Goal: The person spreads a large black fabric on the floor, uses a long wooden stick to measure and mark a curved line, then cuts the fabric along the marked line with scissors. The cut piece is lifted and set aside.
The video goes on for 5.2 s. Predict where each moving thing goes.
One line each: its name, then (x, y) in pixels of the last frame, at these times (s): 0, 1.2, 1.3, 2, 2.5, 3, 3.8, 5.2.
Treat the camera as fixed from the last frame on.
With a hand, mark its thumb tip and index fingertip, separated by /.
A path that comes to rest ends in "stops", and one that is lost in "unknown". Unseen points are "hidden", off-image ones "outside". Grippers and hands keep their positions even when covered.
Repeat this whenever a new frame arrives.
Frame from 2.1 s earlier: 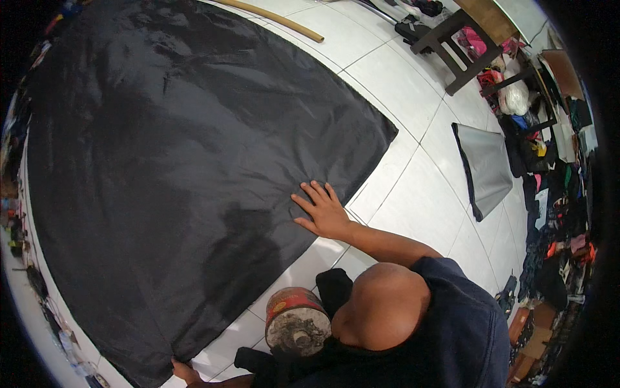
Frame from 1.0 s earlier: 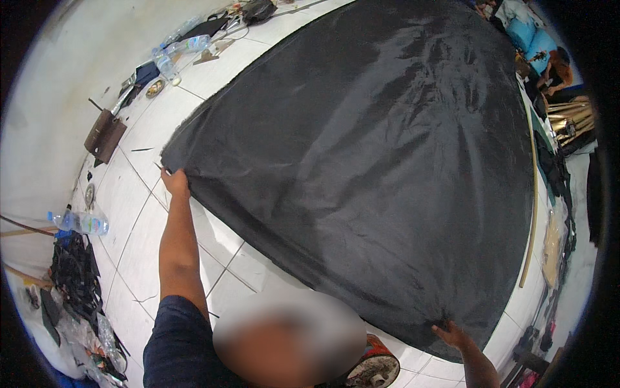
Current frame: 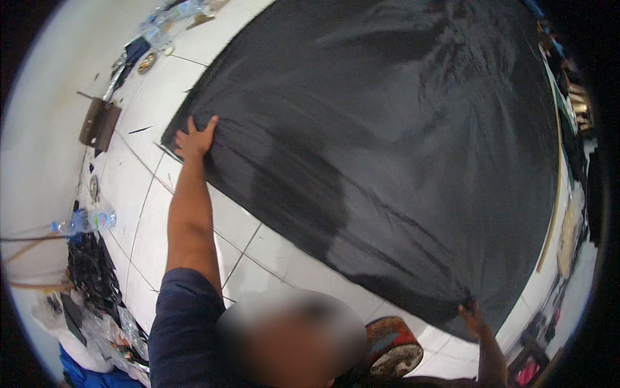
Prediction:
large black fabric sheet: (397, 136) (470, 193) (480, 196) (498, 216) (385, 52) stops
red can weight with handle: (392, 349) (392, 349) (392, 349) (392, 349) (392, 349) (399, 351) (441, 297) (453, 287)
left hand: (217, 119)/(188, 120) (372, 199)/(376, 157) (374, 202)/(377, 156) (365, 200)/(363, 136) (378, 198)/(377, 162) (345, 211)/(341, 177) (346, 234)/(338, 195) outside
right hand: (460, 308)/(470, 299) (462, 297)/(472, 289) (466, 287)/(477, 275) (497, 307)/(500, 310) (410, 357)/(419, 341) (394, 362)/(407, 359) (436, 316)/(450, 310) unknown

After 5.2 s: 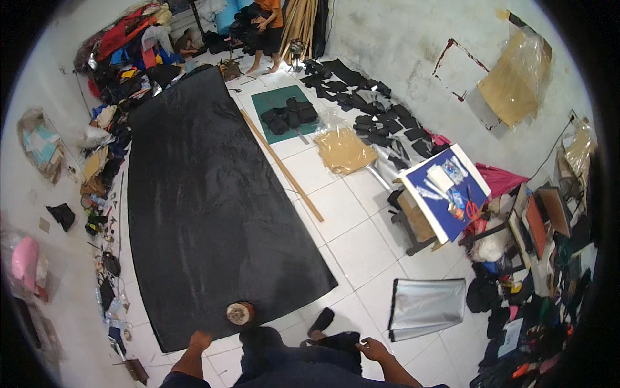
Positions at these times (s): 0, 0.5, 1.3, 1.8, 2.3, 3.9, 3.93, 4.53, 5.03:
large black fabric sheet: (203, 213) (203, 213) (203, 213) (203, 213) (203, 213) (203, 213) (203, 213) (203, 213) (212, 108)
left hand: (206, 337)/(200, 335) (259, 304)/(258, 301) (293, 191)/(284, 198) (301, 191)/(303, 200) (282, 151)/(287, 157) (222, 63)/(222, 68) (225, 63)/(223, 69) (255, 51)/(259, 51) (240, 123)/(239, 128)
right hand: (349, 343)/(355, 340) (366, 310)/(366, 304) (374, 163)/(374, 164) (355, 131)/(360, 135) (320, 96)/(324, 101) (240, 48)/(242, 51) (236, 49)/(237, 52) (248, 47)/(252, 49) (220, 98)/(213, 100)

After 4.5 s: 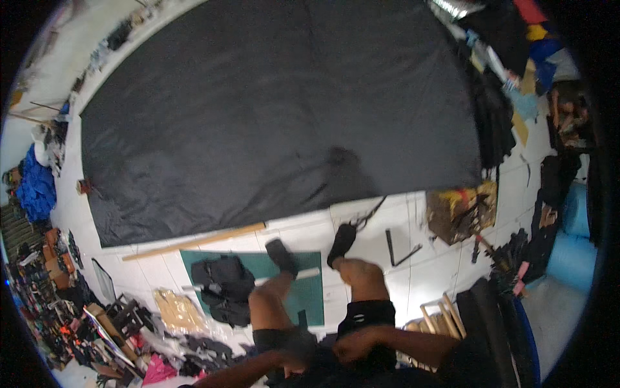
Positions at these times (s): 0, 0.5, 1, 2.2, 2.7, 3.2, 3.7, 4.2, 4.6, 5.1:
large black fabric sheet: (281, 116) (284, 166) (251, 162) (210, 177) stops
long tan stick (cardboard tube): (194, 242) (194, 242) (194, 242) (197, 208) (200, 197) (207, 216) (187, 206) (188, 214) (215, 218) (220, 197)
left hand: (306, 365)/(301, 369) (228, 220)/(213, 217) (228, 214)/(210, 212) (204, 211)/(204, 219) (214, 227)/(209, 230) (219, 230)/(214, 232) (220, 229)/(215, 231) (222, 230)/(216, 231) (219, 230)/(214, 231) (217, 207)/(204, 209)
right hand: (344, 363)/(342, 360) (347, 182)/(348, 162) (340, 204)/(332, 187) (256, 221)/(242, 208) (245, 206)/(235, 197) (250, 215)/(239, 208) (216, 211)/(205, 204) (214, 215)/(204, 208) (268, 214)/(257, 206) (281, 197)/(271, 190)

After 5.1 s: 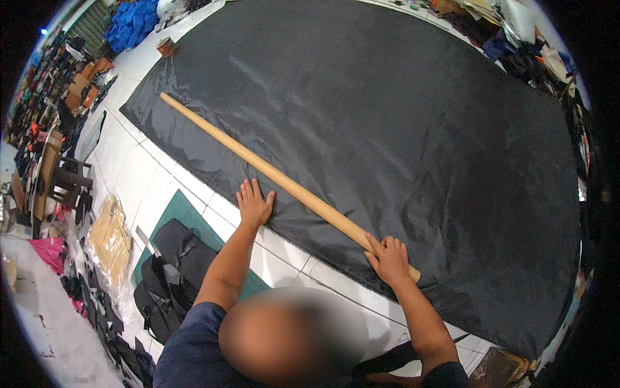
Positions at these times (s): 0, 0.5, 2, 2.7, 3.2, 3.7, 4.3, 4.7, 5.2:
long tan stick (cardboard tube): (289, 185) (324, 159) (403, 136) (404, 145) (479, 218) (483, 244) (483, 244) (479, 188) (467, 152)
left hand: (271, 193)/(253, 180) (287, 202)/(263, 185) (291, 181)/(283, 164) (318, 208)/(319, 185) (359, 260)/(371, 233) (361, 273)/(374, 240) (364, 273)/(380, 240) (305, 186)/(291, 166) (293, 186)/(271, 170)
right hand: (370, 254)/(369, 235) (400, 251)/(405, 230) (370, 181)/(392, 170) (377, 203)/(388, 185) (460, 263)/(471, 248) (399, 291)/(419, 269) (388, 314)/(400, 291) (467, 271)/(482, 260) (468, 249)/(478, 245)

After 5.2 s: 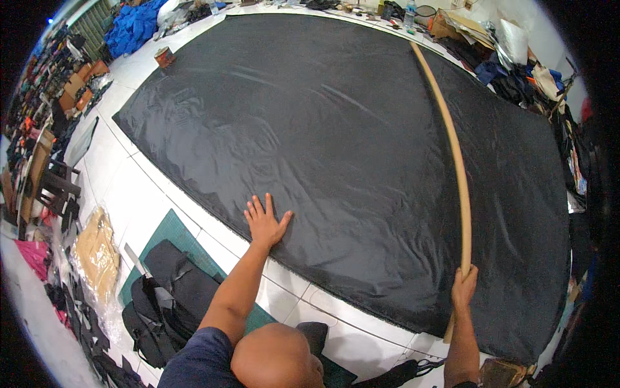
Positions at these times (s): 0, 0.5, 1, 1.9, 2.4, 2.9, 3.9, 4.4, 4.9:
long tan stick (cardboard tube): (461, 179) (274, 125) (181, 149) (275, 54) (260, 47) (277, 32) (323, 77) (459, 145) (397, 167)
left hand: (288, 212)/(265, 195) (279, 172)/(256, 161) (281, 179)/(259, 168) (283, 195)/(263, 184) unknown
right hand: (460, 269)/(469, 265) (327, 186)/(331, 167) (223, 188)/(222, 174) (320, 82)/(321, 74) (297, 67)/(298, 59) (298, 43)/(302, 37) (363, 137)/(367, 122) (463, 203)/(472, 189) (397, 202)/(398, 189)

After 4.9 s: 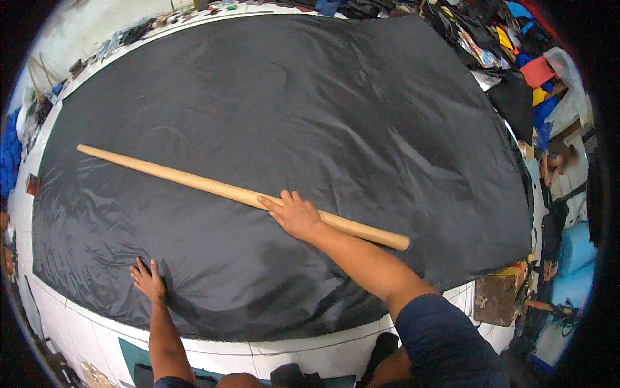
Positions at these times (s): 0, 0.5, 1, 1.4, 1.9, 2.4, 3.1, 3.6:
large black fabric sheet: (281, 170) (281, 170) (281, 170) (263, 182) (255, 182) (277, 177) (284, 244) (284, 244)
long tan stick (cardboard tube): (242, 195) (369, 151) (334, 135) (252, 166) (356, 149) (369, 157) (276, 309) (247, 329)
left hand: (154, 260)/(136, 257) (202, 302)/(174, 291) (200, 318)/(173, 317) (198, 323)/(174, 324) (204, 327)/(189, 327) (196, 319)/(195, 320) (174, 341)/(172, 341) (202, 337)/(198, 336)
right hand: (273, 216)/(267, 201) (379, 184)/(384, 168) (365, 183)/(367, 165) (268, 188)/(264, 168) (366, 178)/(370, 163) (393, 204)/(398, 183) (359, 314)/(347, 300) (333, 352)/(319, 340)

